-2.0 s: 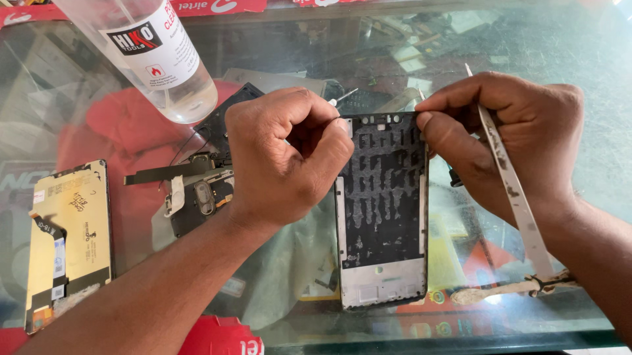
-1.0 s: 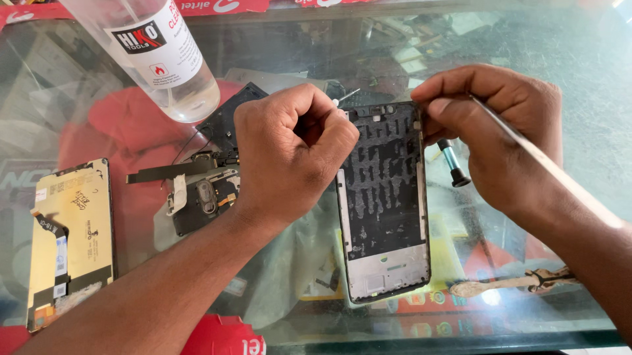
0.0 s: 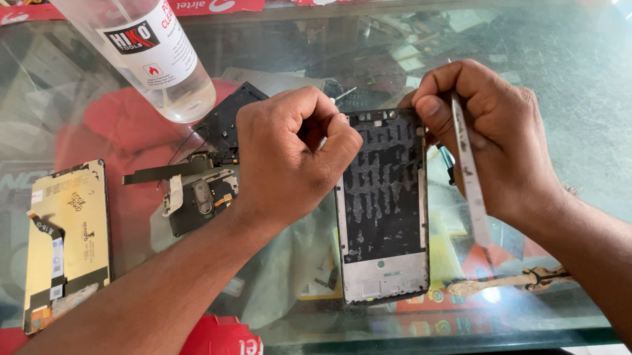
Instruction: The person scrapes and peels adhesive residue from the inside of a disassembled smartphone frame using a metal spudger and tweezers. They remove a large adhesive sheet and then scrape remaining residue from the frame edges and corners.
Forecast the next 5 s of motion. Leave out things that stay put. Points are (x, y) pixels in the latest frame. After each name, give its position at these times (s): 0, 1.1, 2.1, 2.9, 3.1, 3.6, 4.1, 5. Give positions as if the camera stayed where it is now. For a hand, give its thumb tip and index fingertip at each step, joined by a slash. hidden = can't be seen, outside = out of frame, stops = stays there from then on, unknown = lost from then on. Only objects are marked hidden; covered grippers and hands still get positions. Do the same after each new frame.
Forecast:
black and silver smartphone frame: (382, 205) (391, 204) (393, 206) (380, 208) (377, 207) (360, 210) (349, 229) (366, 229)
flat metal spudger: (467, 163) (431, 152) (457, 163) (558, 116) (564, 146) (515, 112) (515, 122) (509, 117)
left hand: (347, 125)/(327, 139) (346, 122)/(331, 139) (387, 141)/(360, 137) (376, 142)/(352, 133) (373, 140)/(351, 133) (358, 144)/(347, 127) (366, 149)/(374, 141) (371, 149)/(382, 132)
right hand: (420, 101)/(424, 108) (421, 110)/(430, 102) (415, 111)/(418, 108) (468, 64)/(458, 114) (465, 72)/(422, 88) (409, 119)/(401, 103) (417, 133)/(408, 129) (413, 125)/(410, 130)

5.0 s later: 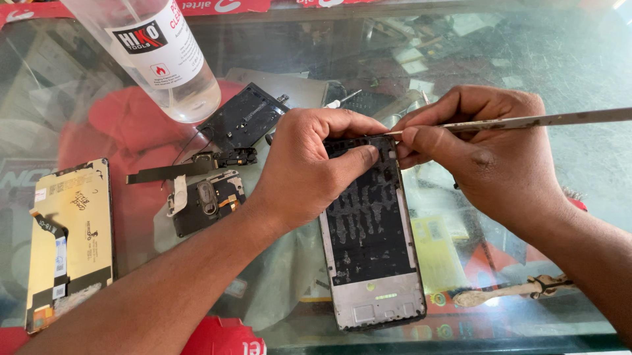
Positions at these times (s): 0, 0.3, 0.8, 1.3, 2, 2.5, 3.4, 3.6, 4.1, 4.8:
black and silver smartphone frame: (368, 232) (380, 229) (386, 226) (379, 226) (379, 228) (379, 228) (383, 229) stops
flat metal spudger: (513, 122) (513, 117) (510, 118) (579, 46) (512, 123) (515, 119) (511, 129) stops
worn beige toothbrush: (517, 289) (517, 297) (518, 308) (515, 260) stops
right hand: (417, 129)/(414, 133) (421, 127)/(416, 135) (423, 122)/(420, 131) (520, 33)/(506, 46) (429, 129)/(421, 132) (428, 122)/(426, 133) (427, 123)/(427, 135) (423, 127)/(418, 138) (418, 129)/(417, 139) (417, 136)/(416, 142)

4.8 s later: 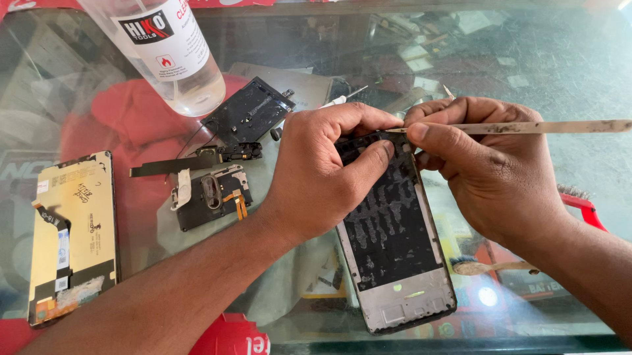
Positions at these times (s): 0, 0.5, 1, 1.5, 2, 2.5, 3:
black and silver smartphone frame: (389, 230) (397, 228) (395, 222) (399, 221) (402, 224) (407, 226) (409, 228)
flat metal spudger: (515, 127) (522, 126) (528, 126) (530, 128) (528, 135) (523, 140) (517, 151)
left hand: (388, 146)/(397, 127) (395, 150)/(404, 128) (386, 155)/(371, 102) (386, 155)/(365, 106) (385, 155)/(357, 114) (386, 155)/(357, 114) (393, 157)/(363, 114)
right hand: (422, 134)/(421, 139) (444, 128)/(447, 133) (449, 124)/(454, 130) (448, 123)/(452, 130) (441, 128)/(447, 132) (427, 135)/(433, 140) (421, 149)/(429, 151)

